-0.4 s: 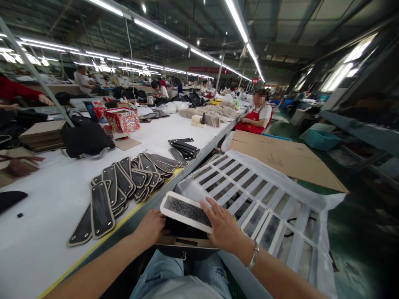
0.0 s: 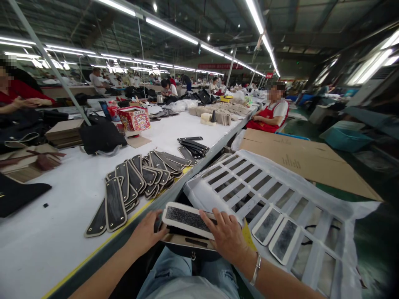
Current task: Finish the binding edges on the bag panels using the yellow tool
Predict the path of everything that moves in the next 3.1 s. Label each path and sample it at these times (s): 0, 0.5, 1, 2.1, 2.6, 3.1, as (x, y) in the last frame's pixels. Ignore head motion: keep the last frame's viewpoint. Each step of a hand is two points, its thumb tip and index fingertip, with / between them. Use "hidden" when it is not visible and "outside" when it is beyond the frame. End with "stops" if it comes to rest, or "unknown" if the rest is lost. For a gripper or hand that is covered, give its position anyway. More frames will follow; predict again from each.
black bag with beige trim: (188, 242) (186, 249) (185, 247) (190, 250) (190, 224) (192, 223)
grey panel with white border: (192, 220) (189, 232) (188, 232) (191, 233) stops
left hand: (165, 226)/(163, 212) (161, 229)/(161, 221) (155, 229)/(161, 215) (191, 259)/(196, 230) (190, 266)/(205, 233) (197, 267)/(220, 236)
right hand: (211, 238)/(201, 212) (205, 247)/(195, 225) (204, 251)/(195, 226) (201, 252)/(193, 224) (233, 242)/(232, 228) unknown

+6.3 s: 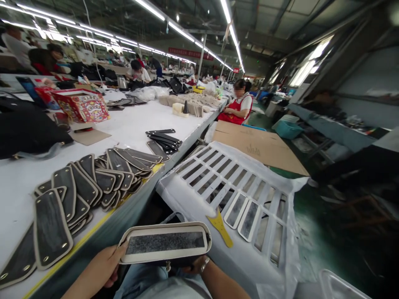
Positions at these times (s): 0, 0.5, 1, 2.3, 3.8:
black bag with beige trim: (167, 259) (165, 250) (165, 246) stops
left hand: (130, 238)/(124, 259) (127, 239)/(119, 259) (124, 226)/(121, 251) (125, 234)/(122, 253) (123, 232)/(126, 244)
right hand: (171, 250)/(177, 262) (209, 232)/(209, 238) (213, 241)/(205, 242) (212, 239)/(204, 238) unknown

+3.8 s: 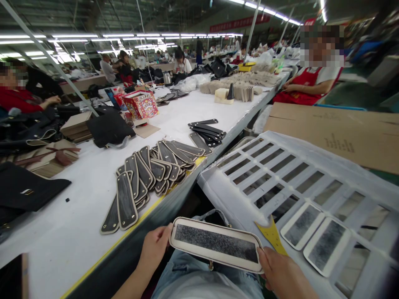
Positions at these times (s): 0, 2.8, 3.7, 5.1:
black bag with beige trim: (215, 252) (205, 241) (206, 241) (204, 235)
grey panel with white border: (215, 244) (205, 245) stops
left hand: (173, 224)/(175, 234) (241, 273)/(251, 260) (242, 282)/(252, 261) (243, 283)/(253, 259)

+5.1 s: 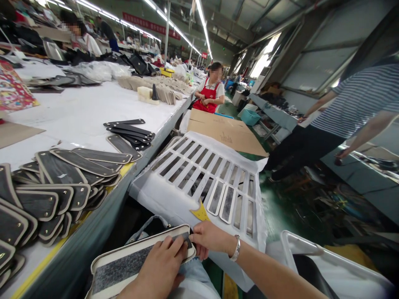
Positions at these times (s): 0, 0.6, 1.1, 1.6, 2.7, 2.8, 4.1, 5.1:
black bag with beige trim: (138, 253) (140, 256) (144, 271) (148, 287) (145, 286) (144, 287) (150, 285) (147, 272)
grey panel with white border: (140, 262) (142, 263) (144, 263) (147, 264) (145, 267) (144, 268) (152, 271) (146, 266)
left hand: (182, 273)/(188, 244) (182, 287)/(187, 246) (247, 241)/(239, 221) (105, 282)/(102, 285) (138, 256)/(156, 237) (138, 258)/(157, 245) (156, 255)/(173, 238) (143, 254)/(161, 240)

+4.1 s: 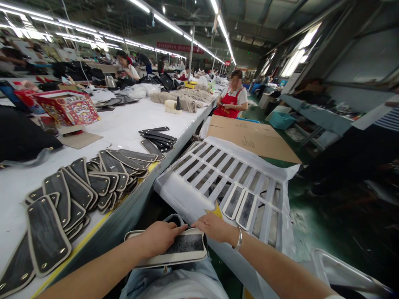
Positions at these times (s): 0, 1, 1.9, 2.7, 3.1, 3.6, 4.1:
black bag with beige trim: (166, 257) (164, 247) (161, 245) (160, 245) (160, 247) (165, 244) (174, 257)
grey panel with white border: (168, 248) (164, 242) (161, 242) (160, 241) (160, 241) (165, 242) (163, 243)
left hand: (172, 236)/(187, 226) (162, 232)/(177, 225) (150, 234)/(162, 227) (127, 236)/(139, 230) (121, 241)/(138, 229) (133, 239)/(145, 237) (173, 247)/(177, 240)

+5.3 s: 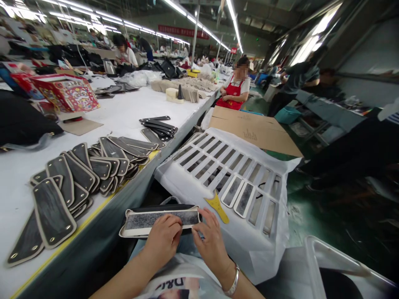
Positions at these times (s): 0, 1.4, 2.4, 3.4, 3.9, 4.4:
left hand: (179, 229)/(181, 235) (161, 232)/(163, 236) (143, 226)/(144, 230) (116, 232)/(120, 234) (132, 240)/(143, 207) (136, 233)/(145, 207)
right hand: (197, 229)/(193, 231) (185, 249)/(176, 230) (161, 239)/(155, 224) (133, 256)/(130, 226) (166, 253)/(166, 225) (151, 236)/(153, 205)

